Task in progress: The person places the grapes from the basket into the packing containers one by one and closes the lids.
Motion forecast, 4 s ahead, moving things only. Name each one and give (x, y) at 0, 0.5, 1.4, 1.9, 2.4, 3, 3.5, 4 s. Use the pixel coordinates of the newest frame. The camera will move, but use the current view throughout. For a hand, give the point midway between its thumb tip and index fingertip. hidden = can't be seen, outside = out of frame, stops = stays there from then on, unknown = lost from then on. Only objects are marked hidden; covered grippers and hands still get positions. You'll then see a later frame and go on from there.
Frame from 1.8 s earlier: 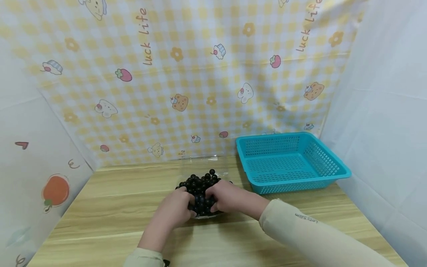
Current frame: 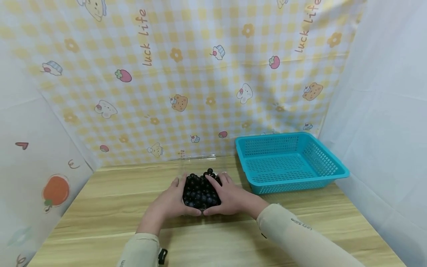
bunch of dark grapes: (202, 192) (203, 191) (202, 193) (201, 193) (201, 193) (202, 194) (203, 194) (202, 202)
left hand: (191, 192) (190, 191) (195, 190) (196, 192) (195, 193) (195, 191) (195, 190) (175, 165)
right hand: (202, 193) (202, 192) (199, 188) (199, 188) (199, 184) (206, 185) (212, 184) (222, 165)

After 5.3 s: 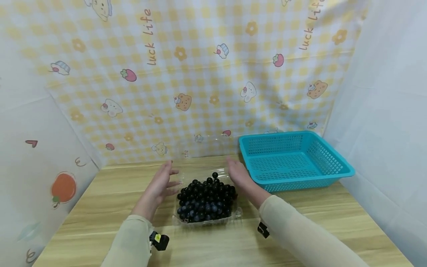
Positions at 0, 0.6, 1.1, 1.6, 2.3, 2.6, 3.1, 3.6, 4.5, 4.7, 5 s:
clear plastic clamshell container: (206, 191) (207, 193) (206, 199) (207, 200) (206, 200) (206, 199) (206, 198) (206, 197) (207, 197) (207, 194) (208, 190)
left hand: (167, 161) (165, 163) (168, 197) (172, 212) (176, 220) (175, 220) (174, 216) (173, 215) (172, 210) (173, 208) (174, 204)
right hand: (228, 158) (236, 154) (236, 184) (235, 195) (234, 213) (232, 213) (232, 215) (232, 215) (233, 212) (233, 208) (234, 202)

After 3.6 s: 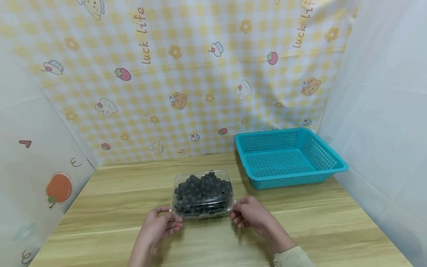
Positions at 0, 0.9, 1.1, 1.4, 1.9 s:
clear plastic clamshell container: (203, 195) (203, 195) (204, 192) (205, 188) (204, 185)
left hand: (170, 213) (169, 209) (170, 206) (171, 202) (169, 198)
right hand: (228, 212) (230, 209) (230, 205) (230, 200) (229, 198)

